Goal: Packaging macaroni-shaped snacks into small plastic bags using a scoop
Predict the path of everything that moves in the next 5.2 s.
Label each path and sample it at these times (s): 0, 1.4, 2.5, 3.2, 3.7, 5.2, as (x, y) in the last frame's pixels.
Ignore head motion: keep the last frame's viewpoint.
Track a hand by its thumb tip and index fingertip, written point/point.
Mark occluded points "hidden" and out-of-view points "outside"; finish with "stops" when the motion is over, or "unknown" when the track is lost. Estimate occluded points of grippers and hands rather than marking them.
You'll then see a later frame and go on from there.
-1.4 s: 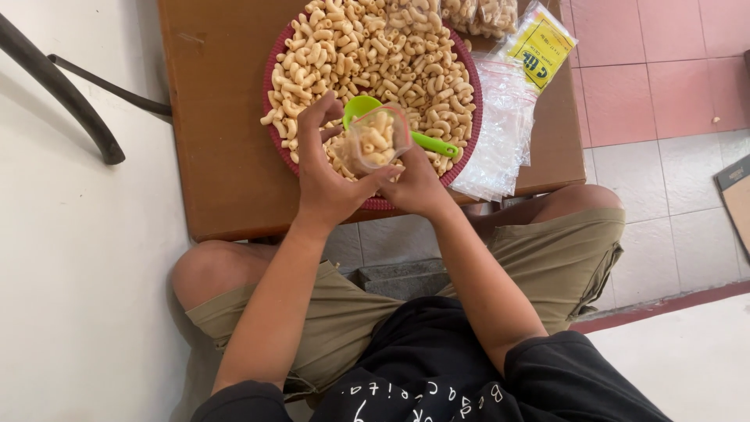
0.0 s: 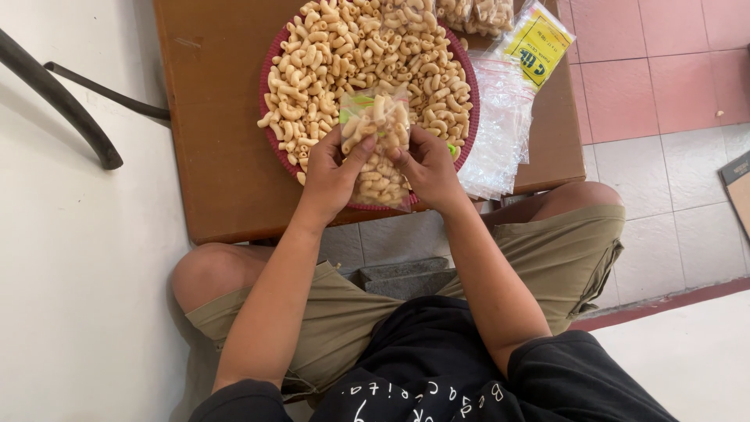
clear zip bag filled with macaroni snacks: (379, 150) (373, 156) (380, 174) (375, 164) (381, 149) (379, 170)
left hand: (374, 138)/(374, 129) (366, 132)/(371, 156) (383, 147)/(384, 154) (366, 128)/(370, 142) (382, 148)/(364, 125) (375, 132)/(372, 139)
right hand: (387, 147)/(386, 144) (390, 141)/(388, 155) (377, 132)/(382, 145) (371, 153)/(378, 164) (390, 148)/(396, 133) (393, 134)/(389, 146)

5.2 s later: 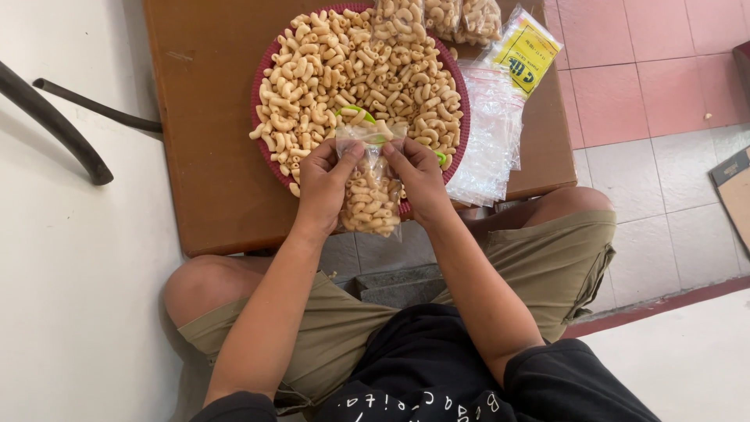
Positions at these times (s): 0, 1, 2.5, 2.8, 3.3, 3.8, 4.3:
clear zip bag filled with macaroni snacks: (371, 179) (367, 167) (387, 156) (381, 164) (381, 174) (380, 177) (377, 183)
left hand: (366, 142)/(363, 149) (358, 135)/(350, 138) (393, 167)/(382, 159) (374, 154)/(369, 164) (374, 153)/(371, 166) (374, 144)/(375, 152) (377, 145)/(378, 148)
right hand: (385, 144)/(382, 155) (378, 159)/(382, 154) (376, 156)/(381, 150) (378, 152)/(377, 150) (367, 150)/(366, 156) (370, 139)/(366, 163) (372, 136)/(371, 161)

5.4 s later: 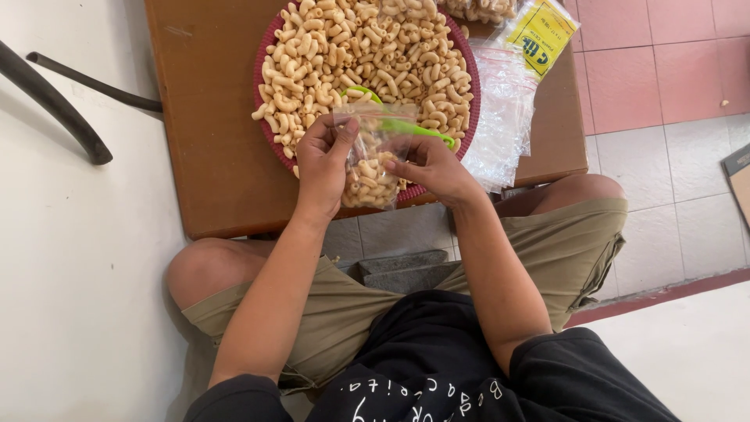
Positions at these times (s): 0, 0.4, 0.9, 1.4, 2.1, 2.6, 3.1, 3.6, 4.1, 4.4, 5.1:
clear zip bag filled with macaroni snacks: (373, 158) (373, 158) (378, 144) (372, 143) (381, 163) (381, 166) (385, 151) (383, 144) (387, 141) (382, 146) (387, 150)
left hand: (353, 119)/(354, 119) (360, 122)/(360, 119) (400, 167)/(389, 146) (391, 154)/(382, 141) (390, 137)/(391, 145) (385, 132)/(389, 139) (369, 128)/(371, 130) (356, 124)/(351, 127) (356, 124)/(354, 126) (354, 125)/(353, 129) (373, 137)/(364, 136)
right hand: (378, 165)/(378, 155) (378, 165)/(377, 158) (386, 143)/(381, 146) (380, 152)/(379, 140) (383, 134)/(384, 142) (389, 126)/(389, 140) (419, 114)/(414, 120) (430, 113)/(429, 112) (429, 114)/(431, 119) (416, 119)/(418, 120) (411, 126)/(412, 127)

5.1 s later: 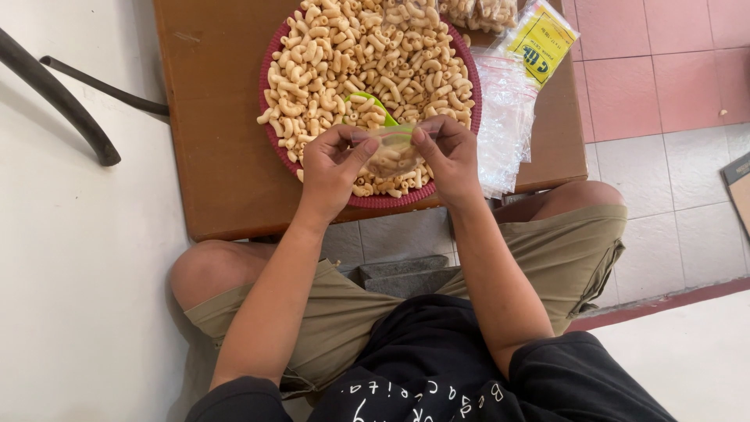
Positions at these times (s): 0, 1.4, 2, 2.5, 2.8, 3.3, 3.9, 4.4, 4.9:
clear zip bag filled with macaroni snacks: (390, 154) (386, 164) (382, 149) (377, 158) (381, 167) (385, 162) (371, 124) (373, 107) (372, 102)
left hand: (377, 141)/(368, 140) (386, 154)/(373, 154) (359, 138)/(350, 144) (348, 134)/(349, 142) (383, 156)/(374, 145) (384, 146)/(375, 148) (373, 148)/(357, 111) (379, 151)/(362, 118) (382, 148)/(357, 111)
right hand: (414, 131)/(415, 132) (387, 150)/(393, 150) (415, 123)/(412, 136) (394, 152)/(394, 141) (392, 145)/(390, 145) (400, 140)/(396, 147) (369, 171)/(377, 141) (380, 163)/(386, 134) (387, 158)/(399, 130)

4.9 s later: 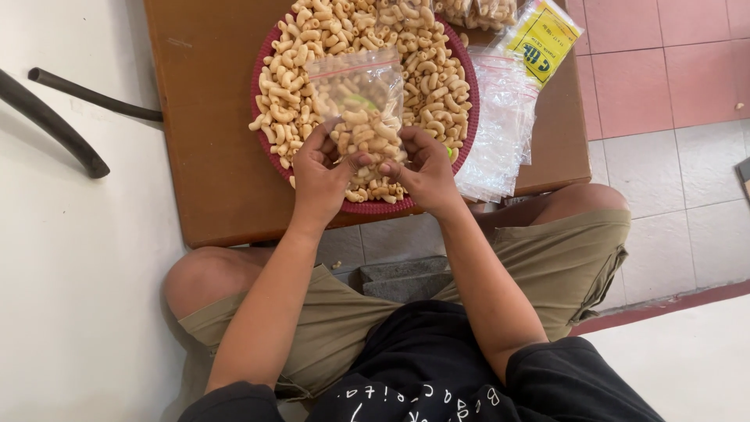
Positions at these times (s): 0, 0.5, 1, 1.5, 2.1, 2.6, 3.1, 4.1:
clear zip bag filled with macaroni snacks: (361, 110) (359, 99) outside stops
empty clear zip bag: hidden hidden hidden hidden (484, 122) (500, 130) (495, 141) (489, 157)
left hand: (373, 156)/(348, 117) (372, 147)/(342, 101) (378, 140)/(366, 107) (412, 178)/(411, 166) (479, 189)/(471, 175) (482, 181)/(477, 151) (481, 165)/(468, 146) (479, 175)/(456, 144)
right hand: (379, 165)/(392, 136) (385, 156)/(395, 122) (466, 46)/(501, 18) (471, 159)/(478, 141) (478, 150)/(468, 146) (492, 157)/(494, 159) (486, 164)/(475, 158) (507, 169)/(513, 162)

